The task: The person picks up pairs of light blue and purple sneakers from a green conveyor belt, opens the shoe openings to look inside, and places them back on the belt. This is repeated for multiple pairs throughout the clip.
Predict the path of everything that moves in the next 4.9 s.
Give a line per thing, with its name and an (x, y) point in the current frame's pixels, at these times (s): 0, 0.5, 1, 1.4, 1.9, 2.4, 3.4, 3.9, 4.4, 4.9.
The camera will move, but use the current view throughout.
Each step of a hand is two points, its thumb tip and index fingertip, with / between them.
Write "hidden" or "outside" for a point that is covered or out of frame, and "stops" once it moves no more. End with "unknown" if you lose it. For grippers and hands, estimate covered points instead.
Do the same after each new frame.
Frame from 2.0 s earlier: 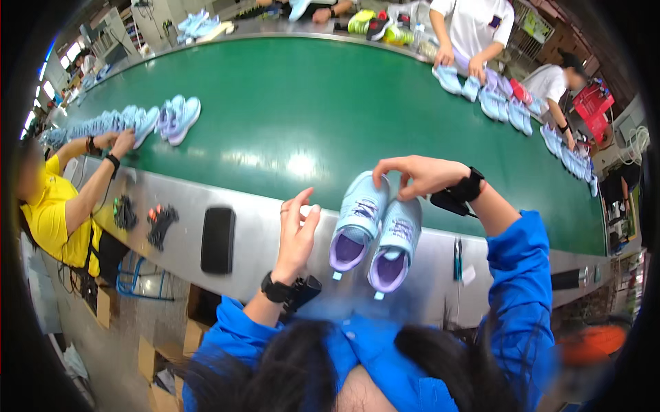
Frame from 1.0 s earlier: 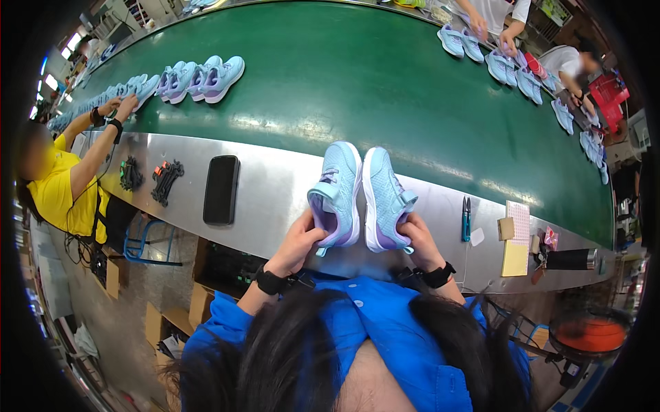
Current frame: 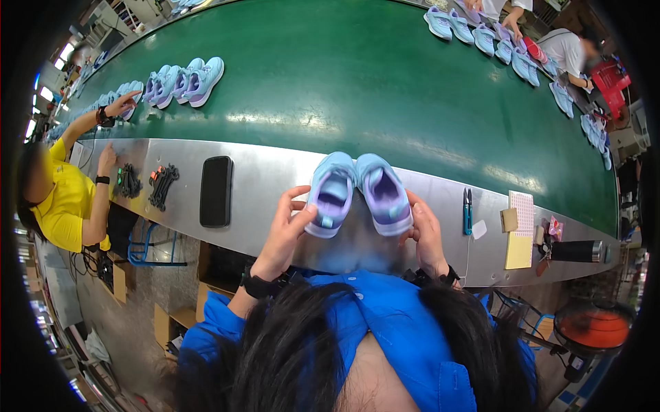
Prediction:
light blue and purple sneaker: (331, 194) (341, 188) (337, 162) (225, 66) (205, 73) stops
light blue and purple sneaker: (384, 194) (382, 197) (374, 193) (250, 68) (228, 72) stops
left hand: (315, 211)/(307, 187) (336, 238)/(337, 203) (359, 233)/(352, 204) (247, 98)/(234, 71) (390, 151)/(387, 154) (402, 149)/(397, 153) (397, 134)/(392, 139) (383, 123)/(381, 129) (328, 177)/(322, 155) (333, 188)/(323, 166)
right hand: (412, 207)/(402, 190) (406, 212)/(405, 222) (401, 212)/(396, 219) (390, 212)/(385, 217) (421, 87)/(420, 85) (435, 69)/(432, 70) (407, 230)/(434, 195) (405, 224)/(432, 189) (398, 223)/(425, 188) (456, 108)/(455, 96)

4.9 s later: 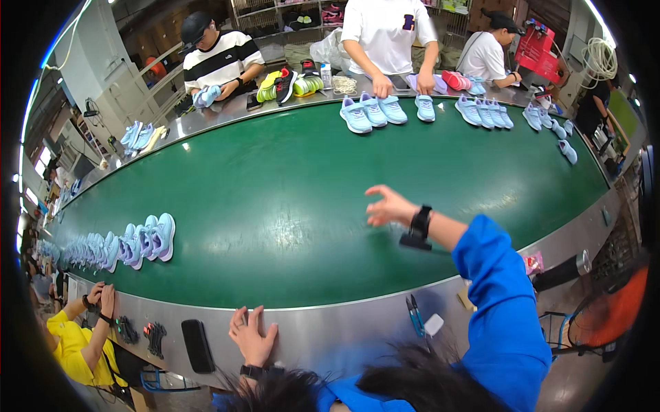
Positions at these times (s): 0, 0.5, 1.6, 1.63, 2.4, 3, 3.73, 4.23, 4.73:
light blue and purple sneaker: (373, 111) (367, 111) (330, 365) (328, 365) (315, 345) (318, 337) (317, 323) (321, 321) (249, 250)
light blue and purple sneaker: (355, 115) (351, 119) (377, 354) (377, 354) (366, 326) (361, 328) (353, 320) (358, 318) (276, 252)
left hand: (273, 328)/(259, 311) (261, 340)/(253, 335) (317, 365)/(311, 349) (320, 368)/(312, 352) (314, 368)/(312, 342) (322, 365)/(295, 335) (310, 350)/(306, 326) (361, 379)/(361, 356) (265, 308)/(244, 284)
right hand: (368, 210)/(367, 194) (364, 127)/(375, 120) (384, 329)/(378, 307) (391, 332)/(388, 308) (379, 341)/(366, 330) (377, 353)/(374, 322) (370, 345)/(369, 314) (382, 352)/(378, 329) (371, 339)/(369, 327)

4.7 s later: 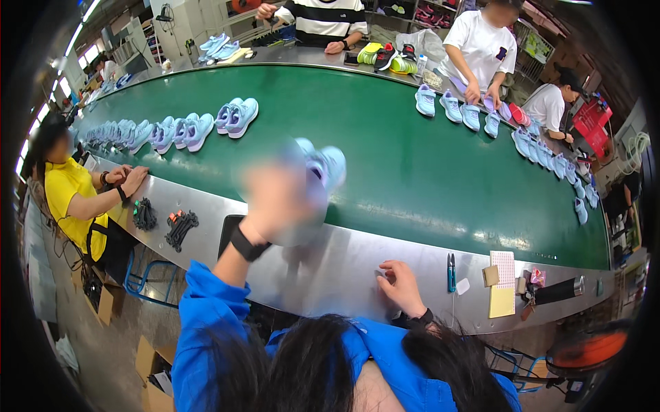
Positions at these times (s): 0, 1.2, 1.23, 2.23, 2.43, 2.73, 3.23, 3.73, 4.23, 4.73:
light blue and purple sneaker: (303, 165) (246, 142) stops
light blue and purple sneaker: (329, 173) (266, 147) stops
left hand: (312, 209)/(304, 180) (341, 205)/(342, 209) (341, 206)/(342, 210) (353, 212)/(352, 215) (354, 208)/(352, 212) (356, 204)/(354, 207) (369, 230)/(371, 231) (371, 232)/(373, 233) stops
right hand: (380, 279)/(382, 268) (423, 113)/(436, 114) (423, 113)/(437, 113) (430, 122)/(428, 123) (404, 148)/(402, 148) (387, 236)/(381, 233) (385, 270)/(383, 259) (391, 264)/(388, 261) stops

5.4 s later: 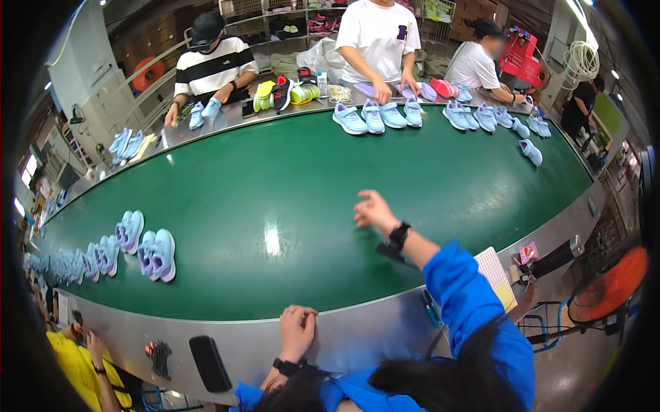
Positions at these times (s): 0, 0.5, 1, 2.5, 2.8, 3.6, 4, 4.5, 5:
light blue and purple sneaker: (372, 117) (377, 117) (366, 156) (331, 355) (325, 360) (337, 342) (336, 342) (331, 323) (219, 234)
light blue and purple sneaker: (350, 119) (353, 120) (349, 174) (373, 338) (379, 332) (369, 324) (370, 323) (368, 322) (245, 231)
left hand: (312, 315)/(315, 316) (309, 334)/(310, 335) (319, 317)/(322, 317) (328, 373)/(317, 344) (316, 379)/(298, 342) (327, 361)/(315, 340) (339, 369)/(329, 349) (376, 364)/(361, 347) (264, 261)/(235, 243)
right hand: (360, 208)/(360, 196) (368, 129)/(380, 124) (371, 180)/(371, 168) (386, 345)/(373, 340) (399, 342)/(391, 314) (393, 339)/(388, 315) (397, 337)/(394, 321) (389, 328)/(389, 321) (387, 323)/(387, 323)

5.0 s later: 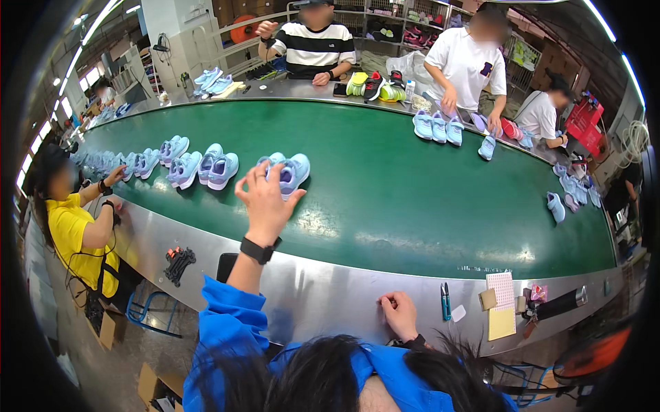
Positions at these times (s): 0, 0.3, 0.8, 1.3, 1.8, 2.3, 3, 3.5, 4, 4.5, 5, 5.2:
light blue and purple sneaker: (438, 128) (438, 128) (438, 128) (430, 124) (412, 147) (359, 301) (368, 298) (368, 282) (365, 289) (373, 288) stops
light blue and purple sneaker: (423, 125) (423, 125) (423, 125) (414, 123) (406, 165) (393, 299) (405, 297) (409, 283) (403, 290) stops
left hand: (303, 196)/(286, 172) (338, 263)/(331, 260) (339, 269)/(330, 274) (312, 278)/(311, 281) (327, 258)/(324, 266) (342, 293)/(338, 284) (356, 314)/(353, 295) (349, 306)/(348, 277) (357, 309)/(346, 281) (361, 297)/(361, 292) (394, 329)/(394, 310) (400, 336)/(400, 317)
right hand: (382, 299)/(382, 301) (381, 301)/(381, 302) (403, 202)/(405, 199) (420, 133)/(432, 133) (425, 171)/(426, 161) (403, 272)/(392, 254) (406, 312)/(397, 305) (417, 304)/(417, 278) (402, 316)/(416, 288) (419, 298)/(412, 288) (413, 307)/(410, 297) (411, 307)/(410, 297)

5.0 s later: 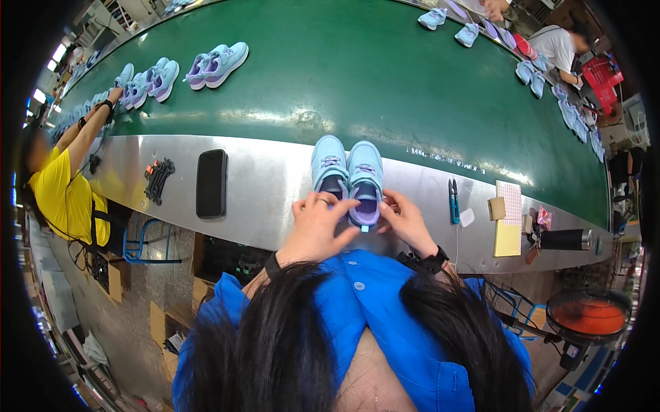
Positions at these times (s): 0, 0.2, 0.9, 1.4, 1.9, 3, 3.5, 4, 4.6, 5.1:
light blue and purple sneaker: (329, 171) (330, 171) (253, 50) (241, 65) stops
light blue and purple sneaker: (364, 182) (365, 182) (289, 49) (286, 68) (282, 69) (260, 68) stops
light blue and purple sneaker: (432, 19) (432, 19) (432, 19) (432, 19) (432, 19) (432, 19) (432, 19) (420, 15) (414, 81) (416, 99)
light blue and purple sneaker: (467, 34) (467, 34) (467, 34) (467, 34) (467, 34) (467, 34) (467, 34) (445, 25) (435, 69) (440, 81)
left hand: (351, 231)/(352, 206) (361, 241)/(360, 216) (285, 91)/(270, 64) (335, 162)/(329, 152) (303, 102)/(300, 97) (337, 153)/(341, 148) (338, 157)/(344, 145) (340, 155)/(344, 148) (347, 151)/(349, 146) (378, 193)/(378, 186)
right hand: (380, 205)/(379, 192) (379, 204)/(378, 192) (381, 201)/(381, 194) (381, 198)/(382, 197) (382, 195)/(385, 195) (409, 53)/(412, 48) (416, 29)/(420, 30) (424, 31)/(436, 32) (425, 112)/(430, 102) (399, 87)/(406, 72)

